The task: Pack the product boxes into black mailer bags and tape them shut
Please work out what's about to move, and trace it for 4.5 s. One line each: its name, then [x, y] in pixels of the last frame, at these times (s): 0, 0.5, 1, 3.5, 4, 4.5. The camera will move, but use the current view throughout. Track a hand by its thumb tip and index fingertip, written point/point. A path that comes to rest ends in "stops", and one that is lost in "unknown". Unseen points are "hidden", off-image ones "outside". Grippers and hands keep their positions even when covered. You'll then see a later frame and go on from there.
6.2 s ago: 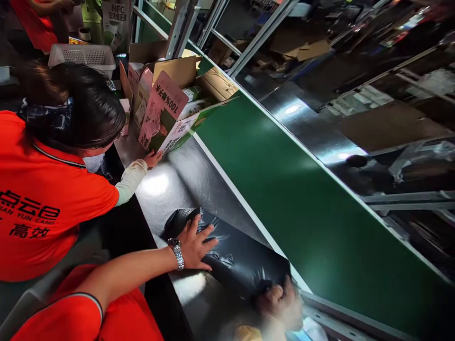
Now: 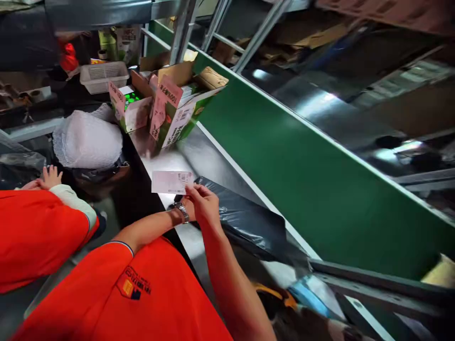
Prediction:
black mailer bag parcel: hidden [233, 217] [237, 218] [238, 216] [238, 210] [238, 205]
white shipping label: [172, 182] [129, 185] hidden [133, 184] [210, 182] outside
right hand: [190, 188]/[189, 190] [138, 182]/[142, 186] unknown

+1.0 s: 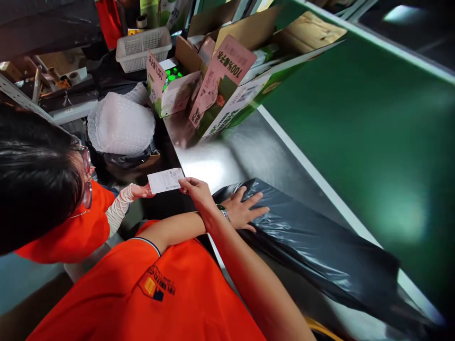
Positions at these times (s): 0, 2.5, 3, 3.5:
black mailer bag parcel: [313, 244] [315, 242] [316, 234] [317, 227]
white shipping label: hidden [168, 180] [285, 196] hidden

